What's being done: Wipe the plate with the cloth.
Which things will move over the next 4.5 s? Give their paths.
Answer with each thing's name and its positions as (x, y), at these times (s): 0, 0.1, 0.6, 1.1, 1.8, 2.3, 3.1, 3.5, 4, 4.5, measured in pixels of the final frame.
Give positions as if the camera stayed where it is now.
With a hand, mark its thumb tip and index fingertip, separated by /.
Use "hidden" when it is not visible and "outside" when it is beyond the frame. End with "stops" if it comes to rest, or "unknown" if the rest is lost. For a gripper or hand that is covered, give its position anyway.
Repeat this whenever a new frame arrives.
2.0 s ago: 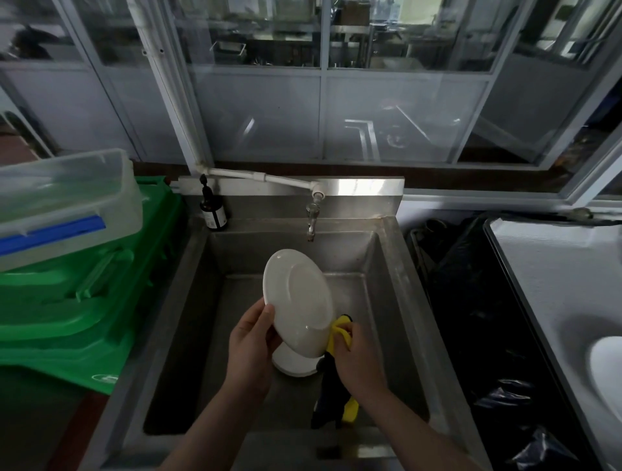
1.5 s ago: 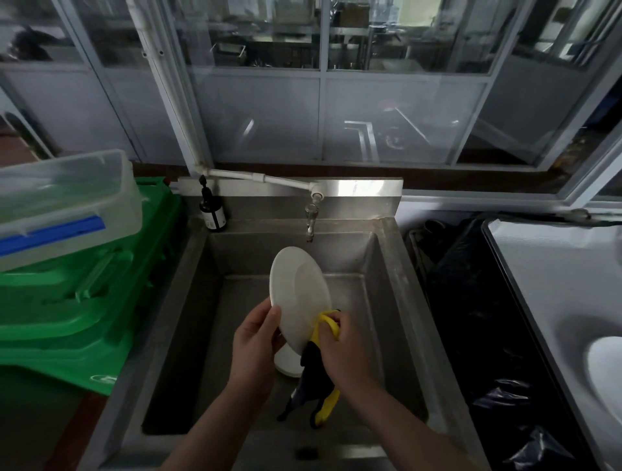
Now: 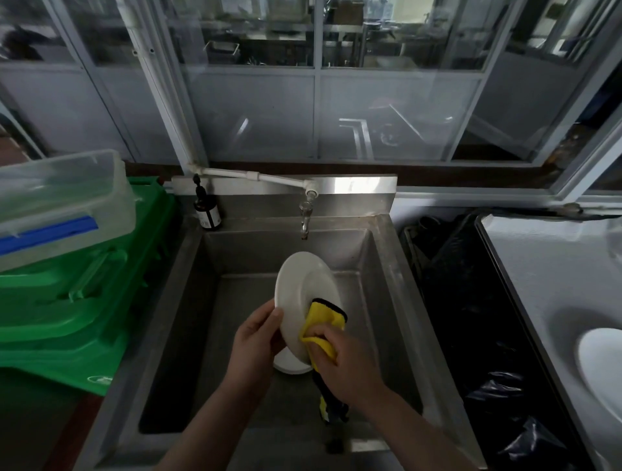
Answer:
white round plate: (307, 304) (302, 304) (297, 303) (306, 293) (306, 314) (307, 298) (336, 294) (337, 294) (328, 295) (320, 305)
yellow and black cloth: (324, 340) (326, 342) (316, 344) (311, 363) (328, 351) (376, 336) (423, 350) (414, 358) (425, 353) (425, 353)
left hand: (279, 311)/(290, 300) (274, 309)/(284, 298) (269, 308)/(277, 296) (284, 313)/(297, 303) (290, 315)/(304, 309) (273, 295)/(281, 288) (303, 289)/(311, 280) (304, 289)/(312, 281) (285, 293)/(297, 284) (271, 301)/(283, 290)
right hand: (306, 341)/(302, 338) (308, 346)/(304, 342) (295, 341)/(293, 338) (292, 314)/(291, 312) (323, 300)/(320, 292) (385, 289)/(384, 280) (456, 310)/(455, 290) (436, 317)/(434, 301) (397, 300)/(391, 292) (374, 297)/(367, 296)

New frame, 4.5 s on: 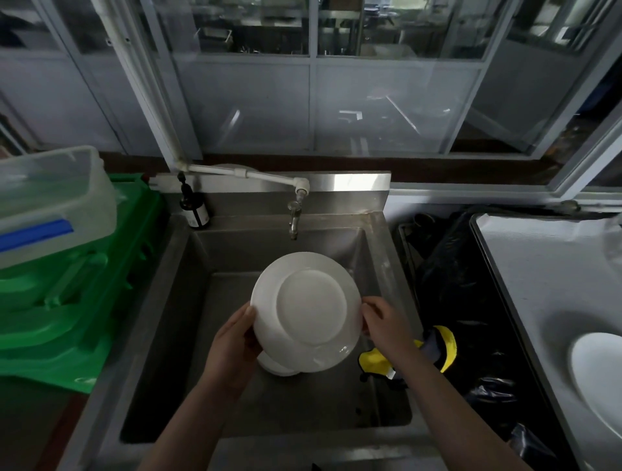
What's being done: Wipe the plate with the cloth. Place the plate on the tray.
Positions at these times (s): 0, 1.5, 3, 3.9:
white round plate: (306, 312) (317, 343) outside outside
left hand: (254, 309)/(267, 297) (256, 309)/(282, 299) outside/(614, 361) (605, 369)/(585, 341)
right hand: (363, 303)/(356, 301) (374, 308)/(364, 313) outside outside

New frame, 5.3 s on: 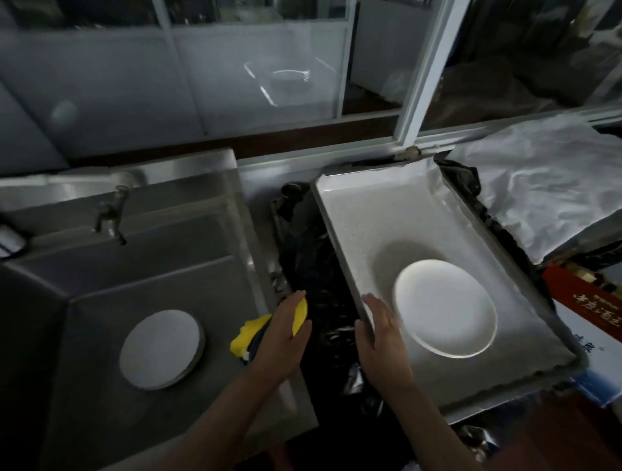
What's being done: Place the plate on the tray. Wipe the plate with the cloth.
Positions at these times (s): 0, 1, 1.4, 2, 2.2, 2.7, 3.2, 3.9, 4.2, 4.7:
white round plate: (159, 349) (159, 349) (159, 349) (160, 346) (161, 346) (162, 349) (166, 363) (165, 390) (161, 388) (146, 383)
left hand: (311, 318)/(303, 289) (120, 390)/(118, 369) (125, 378)/(121, 366) (127, 372)/(125, 385) (131, 371)/(128, 385) (132, 372)/(127, 388) (134, 387)/(134, 403) (126, 411)/(130, 421) (120, 406)/(123, 421) (109, 400)/(107, 409)
right hand: (358, 321)/(361, 300) (187, 367)/(189, 348) (185, 346)/(187, 336) (196, 335)/(201, 344) (195, 338)/(200, 347) (196, 346)/(199, 355) (200, 357)/(204, 369) (201, 383)/(205, 394) (199, 377)/(200, 392) (193, 360)/(185, 372)

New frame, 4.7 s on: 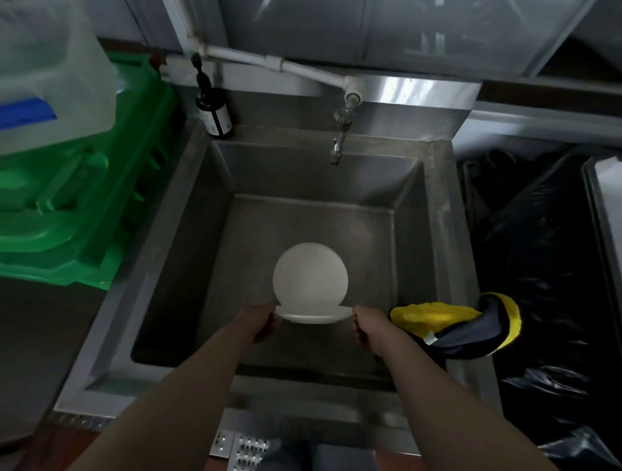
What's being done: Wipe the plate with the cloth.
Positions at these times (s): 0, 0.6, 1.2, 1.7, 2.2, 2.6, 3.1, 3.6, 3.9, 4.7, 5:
yellow and black cloth: (457, 326) (457, 326) (457, 326) (457, 326) (457, 326) (465, 323) (462, 318) (436, 266) (460, 250) (462, 257) (458, 241)
white round plate: (313, 313) (314, 306) (315, 288) (327, 286) (320, 289) (317, 290) (315, 290) (332, 264) (355, 220) (416, 207) (420, 222)
left hand: (275, 310)/(276, 319) (269, 297)/(270, 308) (269, 292)/(272, 312) (282, 299)/(283, 286) (287, 303)/(278, 285) (284, 306)/(273, 287) (280, 313)/(272, 290) (288, 299)/(288, 265) (305, 264)/(294, 217) (341, 251)/(348, 176) (353, 262)/(364, 190)
right hand: (356, 310)/(354, 321) (361, 299)/(357, 305) (362, 295)/(355, 308) (379, 298)/(369, 310) (411, 327)/(407, 296) (422, 327)/(413, 297) (423, 310)/(411, 285) (459, 249)/(454, 219) (499, 199)/(507, 148) (485, 175)/(504, 144) (494, 153)/(508, 125)

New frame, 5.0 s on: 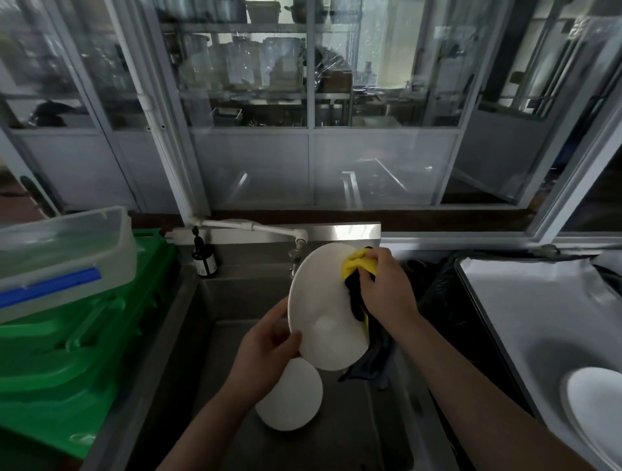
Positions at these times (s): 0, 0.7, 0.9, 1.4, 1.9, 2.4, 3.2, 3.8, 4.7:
yellow and black cloth: (367, 319) (314, 318) (331, 325) (358, 322) (370, 336) (349, 316) (329, 346) (359, 336) (340, 334)
white round plate: (330, 306) (331, 310) (326, 311) (319, 302) (319, 302) (323, 301) (328, 305) (317, 301) (318, 301)
left hand: (298, 333)/(298, 293) (291, 333)/(297, 307) (291, 334)/(293, 297) (289, 331)/(285, 293) (288, 330)/(284, 290) (294, 325)/(290, 287) (293, 327)/(297, 300) (287, 324)/(284, 290) (289, 327)/(285, 290)
right hand: (363, 267)/(366, 254) (294, 300)/(283, 283) (306, 279)/(299, 268) (347, 264)/(346, 252) (357, 280)/(357, 270) (331, 268)/(328, 256) (293, 293)/(285, 282) (335, 282)/(329, 271) (323, 286)/(319, 275)

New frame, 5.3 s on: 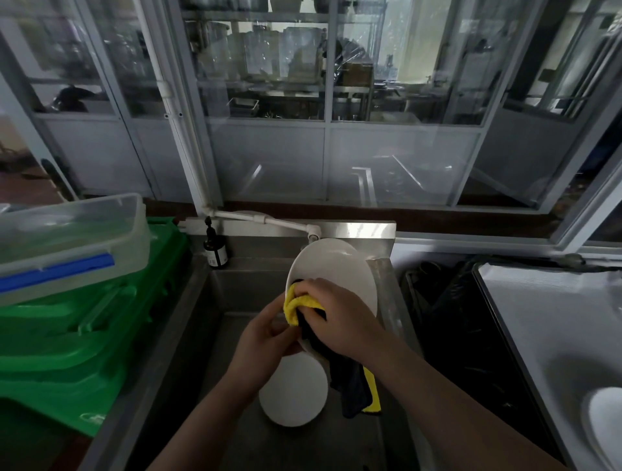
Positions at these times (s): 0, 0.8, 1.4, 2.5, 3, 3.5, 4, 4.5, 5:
yellow and black cloth: (337, 354) (349, 337) (374, 326) (332, 347) (344, 352) (353, 344) (380, 335) (374, 370) (333, 367)
white round plate: (332, 299) (328, 295) (323, 288) (328, 287) (330, 292) (322, 290) (325, 289) (327, 296) (323, 297)
left hand: (299, 326)/(301, 293) (297, 321)/(295, 286) (292, 317)/(287, 280) (299, 317)/(298, 279) (300, 322)/(300, 285) (293, 319)/(290, 283) (297, 317)/(293, 280) (301, 324)/(297, 290) (298, 325)/(295, 291)
right hand: (300, 303)/(291, 291) (329, 284)/(327, 270) (361, 280)/(360, 270) (303, 297)/(298, 281) (311, 310)/(300, 296) (336, 310)/(324, 299) (364, 290)/(358, 282) (353, 314)/(348, 307) (313, 318)/(307, 311)

